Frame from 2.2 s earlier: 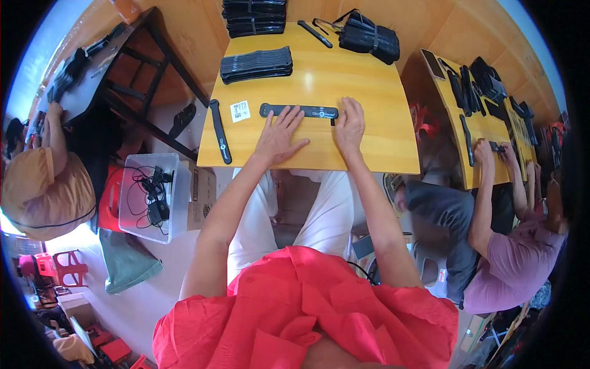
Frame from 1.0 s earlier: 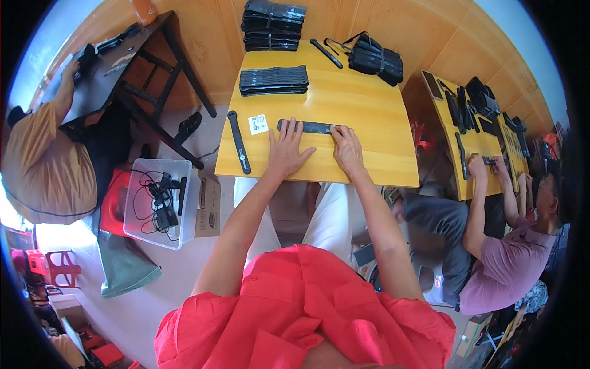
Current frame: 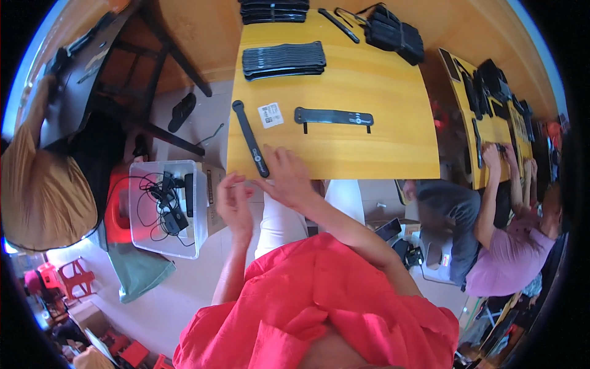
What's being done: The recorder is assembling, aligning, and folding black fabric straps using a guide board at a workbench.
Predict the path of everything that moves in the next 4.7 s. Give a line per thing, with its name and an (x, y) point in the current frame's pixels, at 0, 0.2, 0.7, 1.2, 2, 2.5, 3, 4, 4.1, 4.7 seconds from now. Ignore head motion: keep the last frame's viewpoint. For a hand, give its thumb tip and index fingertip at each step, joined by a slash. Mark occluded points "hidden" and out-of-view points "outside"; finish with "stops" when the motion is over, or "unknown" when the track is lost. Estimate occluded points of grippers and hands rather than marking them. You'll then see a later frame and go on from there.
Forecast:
stack of black straps: (250, 138) (247, 138) (285, 150) (327, 127) (328, 124) (335, 118) (330, 119) (254, 145) (253, 143) (264, 133)
black strap with white logo: hidden hidden hidden hidden hidden hidden hidden (432, 141) (433, 144) (378, 180)
left hand: (246, 184)/(239, 173) (232, 177)/(230, 169) (313, 186)/(315, 180) (349, 166)/(351, 155) (357, 165)/(356, 152) (360, 164)/(359, 147) (351, 173)/(350, 155) (259, 186)/(261, 176) (261, 180)/(263, 170) (356, 190)/(348, 142)
right hand: (262, 176)/(269, 150) (268, 166)/(274, 152) (320, 200)/(321, 183) (366, 185)/(364, 177) (370, 180)/(368, 176) (369, 177)/(368, 172) (358, 179)/(359, 178) (475, 138)/(476, 131) (474, 140)/(476, 132) (396, 178)/(393, 169)

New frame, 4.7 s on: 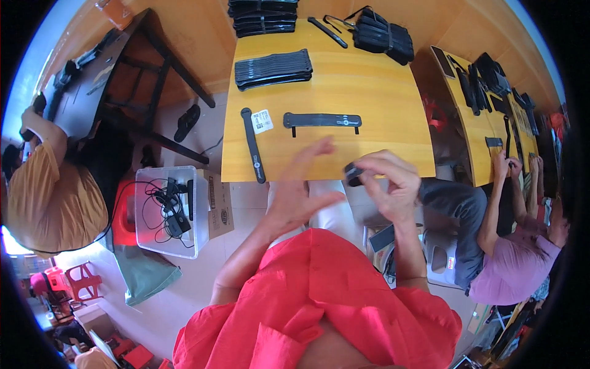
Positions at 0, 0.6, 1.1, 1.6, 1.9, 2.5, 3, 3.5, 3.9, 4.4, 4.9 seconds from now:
black strap with white logo: (353, 173) (328, 158) (324, 131) (322, 128) stops
left hand: (333, 185)/(321, 140) (292, 166)/(295, 165) (284, 130)/(284, 128) (284, 128)/(281, 125) stops
right hand: (371, 170)/(367, 162) (373, 149)/(371, 144) (364, 128)/(363, 126) stops

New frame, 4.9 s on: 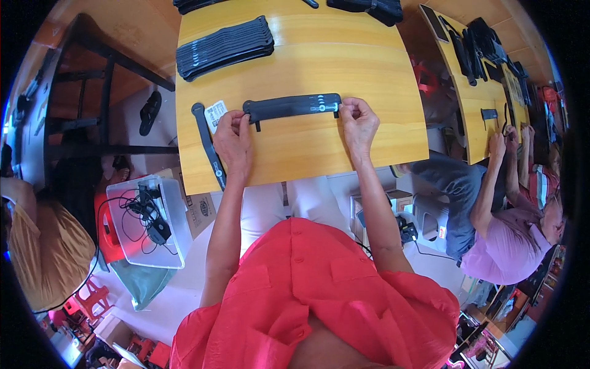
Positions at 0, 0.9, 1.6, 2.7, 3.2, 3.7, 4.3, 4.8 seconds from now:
stack of black straps: (207, 146) (207, 146) (207, 146) (207, 146) (207, 146) (207, 146) (207, 146) (217, 127)
black strap with white logo: (293, 110) (294, 110) (294, 111) (287, 120) stops
left hand: (246, 117)/(242, 115) (245, 117)/(241, 114) (241, 116)/(239, 114) (292, 123)/(270, 94) outside/(401, 353) unknown
right hand: (342, 105)/(344, 102) (341, 106)/(343, 103) (346, 105)/(345, 101) (295, 121)/(300, 91) (304, 128)/(308, 106) (302, 127)/(304, 115) (242, 184)/(228, 170) (246, 151)/(237, 136)

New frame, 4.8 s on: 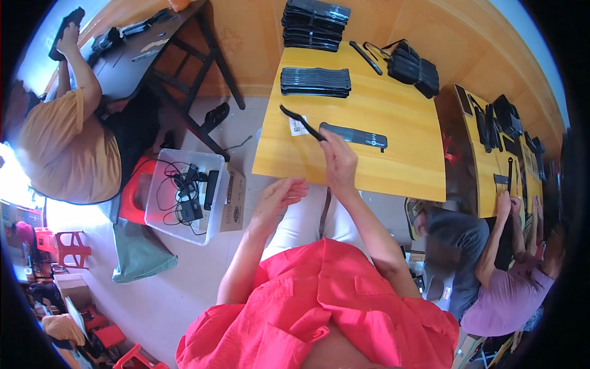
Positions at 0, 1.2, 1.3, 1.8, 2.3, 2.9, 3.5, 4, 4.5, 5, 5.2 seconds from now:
stack of black straps: (306, 125) (333, 118) (332, 118) (326, 121) (331, 119) (336, 139) (355, 151) (358, 179) (308, 210) (254, 149) (271, 144)
black strap with white logo: hidden hidden hidden hidden hidden hidden hidden hidden (410, 186) (441, 193) (431, 181)
left hand: (295, 171)/(308, 174) (355, 155)/(357, 151) (355, 155)/(357, 152) (355, 156)/(357, 153) (357, 158)/(359, 155) (359, 180)/(333, 188) (355, 180)/(342, 196) (357, 198)/(342, 219) (251, 213)/(236, 226) (233, 173)/(228, 191) (266, 169)/(269, 184)
right hand: (324, 146)/(322, 133) (369, 168)/(367, 162) (369, 167)/(367, 161) (366, 164)/(366, 159) (368, 166)/(366, 161) (362, 179)/(360, 178) (354, 187)/(363, 182) (360, 198)/(363, 209) (450, 165)/(448, 177) (473, 171)/(471, 185) (453, 181)/(450, 187)

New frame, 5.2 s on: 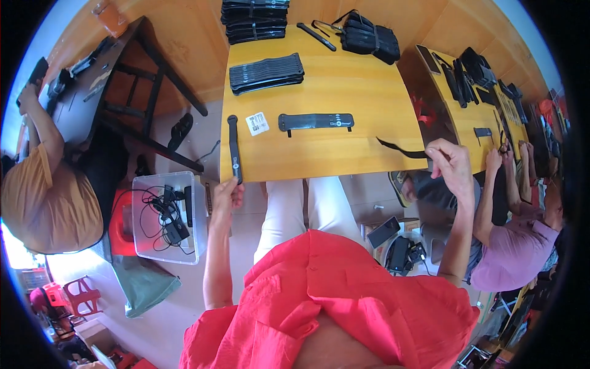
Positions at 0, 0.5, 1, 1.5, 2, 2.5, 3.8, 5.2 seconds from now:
black strap with white logo: (406, 152) (370, 186) (332, 172) (319, 135) (317, 131) stops
left hand: (234, 176)/(240, 190) (244, 164)/(253, 165) (312, 185)/(314, 184) (285, 136)/(284, 134) (280, 134)/(280, 133) stops
right hand: (430, 149)/(428, 155) (397, 177)/(394, 175) (368, 159)/(364, 151) (356, 132)/(355, 128) stops

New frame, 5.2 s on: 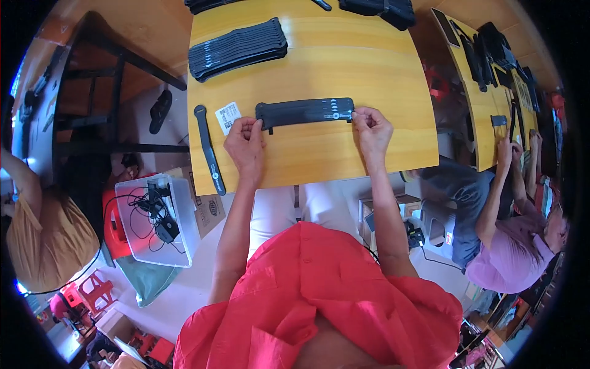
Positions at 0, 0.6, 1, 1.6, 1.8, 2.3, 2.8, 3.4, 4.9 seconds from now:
stack of black straps: (208, 149) (208, 149) (208, 149) (208, 149) (208, 149) (208, 149) (208, 149) (208, 149) (255, 160)
left hand: (259, 121)/(257, 121) (260, 120)/(258, 121) (261, 119)/(259, 122) (258, 115)/(256, 118) (258, 113)/(256, 116) (261, 118)/(250, 106) (316, 134)/(300, 102) (254, 155)/(232, 136) (300, 196)/(298, 185)
right hand: (355, 113)/(356, 111) (355, 114)/(357, 111) (356, 112)/(357, 111) (354, 109)/(355, 108) (354, 107)/(355, 107) (362, 109)/(360, 103) (315, 128)/(321, 100) (315, 138)/(322, 114) (326, 213)/(320, 208)

